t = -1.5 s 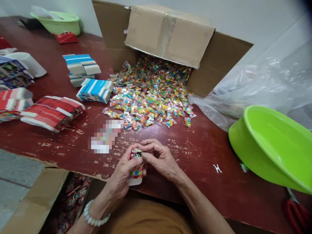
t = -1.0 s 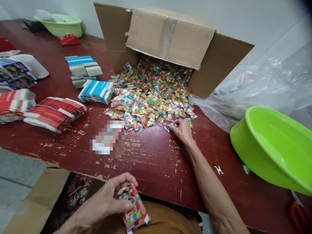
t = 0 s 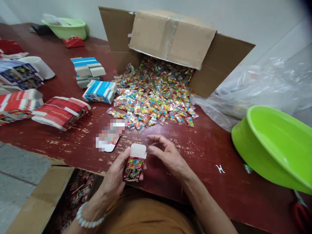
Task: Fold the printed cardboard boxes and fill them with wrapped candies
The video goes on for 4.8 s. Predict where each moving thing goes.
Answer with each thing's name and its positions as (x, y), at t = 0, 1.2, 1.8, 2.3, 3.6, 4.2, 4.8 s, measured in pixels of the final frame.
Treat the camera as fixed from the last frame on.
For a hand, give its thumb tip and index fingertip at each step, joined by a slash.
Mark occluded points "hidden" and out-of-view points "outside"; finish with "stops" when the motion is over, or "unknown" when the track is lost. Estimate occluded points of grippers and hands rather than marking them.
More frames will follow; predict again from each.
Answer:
red printed candy box: (134, 166) (136, 169) (129, 166) (55, 213) hidden hidden hidden
red printed candy box: hidden hidden hidden hidden (122, 143) (135, 171) (139, 164)
left hand: (135, 149)/(143, 155) (135, 145)/(148, 146) (127, 144)/(139, 140) (64, 182)/(59, 173) (121, 145)/(122, 150) (141, 178)/(151, 174) (141, 169)/(149, 175)
right hand: (148, 147)/(146, 139) (140, 155)/(140, 160) (132, 178)/(124, 149) (130, 162)/(129, 145) (144, 144)/(145, 138) (139, 152)/(136, 144) (142, 161)/(140, 154)

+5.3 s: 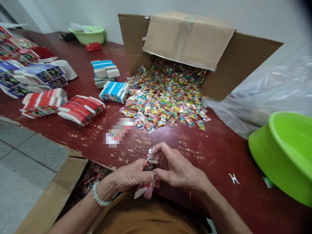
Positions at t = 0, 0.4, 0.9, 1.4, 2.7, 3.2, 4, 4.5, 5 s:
red printed candy box: (147, 173) (146, 161) (151, 159) (150, 163) (152, 158) (152, 160) (143, 167) (146, 163) (144, 168)
wrapped candy: hidden hidden hidden hidden hidden (192, 120) (154, 149) hidden hidden
left hand: (158, 180)/(156, 191) (158, 162)/(157, 164) (152, 154)/(143, 139) (151, 151)/(147, 147) (152, 142)/(162, 150) (155, 157)/(157, 149) (149, 168)/(151, 155) (144, 148)/(152, 147) (147, 143)/(156, 148)
right hand: (156, 172)/(153, 162) (153, 150)/(152, 152) (156, 147)/(157, 140) (153, 149)/(154, 147) (155, 145)/(153, 146) (189, 124)/(189, 120) (157, 149)/(156, 140) (158, 144)/(157, 139) (150, 157)/(147, 157)

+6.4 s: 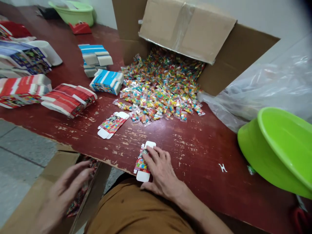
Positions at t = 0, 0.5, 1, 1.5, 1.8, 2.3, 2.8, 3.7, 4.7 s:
red printed candy box: (144, 161) (134, 162) (139, 164) (141, 159) (142, 152) (145, 158) (142, 159) (141, 162) (132, 152)
left hand: (95, 171)/(97, 167) (133, 154)/(147, 156) (147, 180)/(149, 181) (153, 163)/(149, 171) (151, 156)/(149, 153) (147, 152)/(139, 145) (144, 143)/(142, 138) (143, 140)/(145, 138) (131, 153)/(126, 143)
right hand: (141, 187)/(142, 155) (134, 189)/(128, 182) (147, 158)/(142, 156) (150, 158)/(147, 144) (147, 149)/(147, 149) (149, 146)/(149, 144) (149, 146)/(149, 146) (147, 143)/(146, 147) (145, 136)/(148, 125)

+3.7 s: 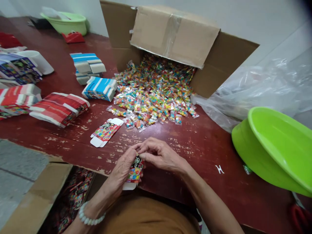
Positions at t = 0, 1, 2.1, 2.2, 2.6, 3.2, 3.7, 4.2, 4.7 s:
red printed candy box: (135, 170) (126, 160) (138, 161) (138, 161) (134, 158) (133, 165) (132, 165) (106, 174) hidden
wrapped candy: hidden (143, 138) (142, 142) (140, 146) hidden hidden hidden hidden hidden
left hand: (138, 147)/(140, 144) (126, 162)/(120, 151) (143, 166)/(143, 151) (143, 166)/(143, 151) (136, 152)/(138, 145) (133, 145)/(143, 147) (130, 143)/(144, 147) (105, 158)/(112, 153) (77, 156)/(75, 147)
right hand: (141, 150)/(140, 154) (140, 143)/(143, 131) (146, 143)/(142, 139) (144, 144)/(141, 138) (145, 146)/(142, 144) (139, 154)/(133, 153) (134, 153)/(140, 157) (118, 160)/(117, 155) (112, 136)/(109, 122)

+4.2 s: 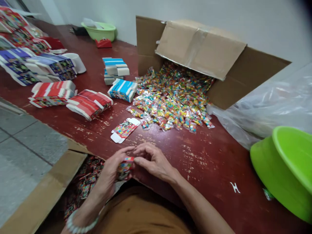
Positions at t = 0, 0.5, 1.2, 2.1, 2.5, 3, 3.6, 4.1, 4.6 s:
red printed candy box: hidden hidden (127, 128) (147, 155) (153, 165) (157, 163) (154, 175) (153, 161) (159, 158)
red printed candy box: hidden hidden (140, 140) (161, 168) stops
left hand: (126, 153)/(130, 149) (101, 147)/(99, 139) (137, 134)/(134, 141) (149, 148)/(147, 149) (159, 175)/(165, 168) (162, 167)/(165, 169) (167, 177)/(161, 187) (167, 167)/(163, 164) (161, 158)/(152, 140)
right hand: (136, 156)/(136, 152) (129, 134)/(129, 120) (146, 135)/(147, 134) (160, 143)/(159, 138) (162, 150)/(154, 144) (163, 156)/(163, 148) (164, 172)/(164, 169) (161, 154)/(158, 151) (164, 150)/(166, 140)

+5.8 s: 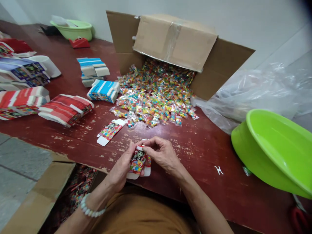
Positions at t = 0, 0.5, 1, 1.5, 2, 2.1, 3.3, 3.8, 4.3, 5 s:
red printed candy box: (137, 162) (135, 160) (116, 151) (129, 150) (138, 159) (135, 157) (132, 161) (124, 163) hidden hidden
red printed candy box: (147, 165) (147, 165) (147, 165) (147, 165) (147, 165) (147, 165) (147, 165) (147, 165) (143, 158) (142, 169)
wrapped candy: hidden hidden (150, 121) (144, 143) hidden hidden hidden hidden hidden hidden
left hand: (136, 141)/(146, 143) (135, 140)/(144, 141) (120, 145)/(115, 137) (126, 153)/(121, 144) (144, 164)/(146, 149) (140, 153)/(144, 146) (130, 139)/(147, 148) (129, 145)/(135, 142) unknown
right hand: (142, 148)/(143, 149) (142, 149)/(138, 150) (149, 119)/(149, 120) (144, 139)/(145, 139) (143, 141)/(142, 147) (143, 141)/(142, 147) (139, 148)/(136, 148) (131, 159)/(129, 153) (140, 158)/(146, 143) (142, 166)/(147, 157)

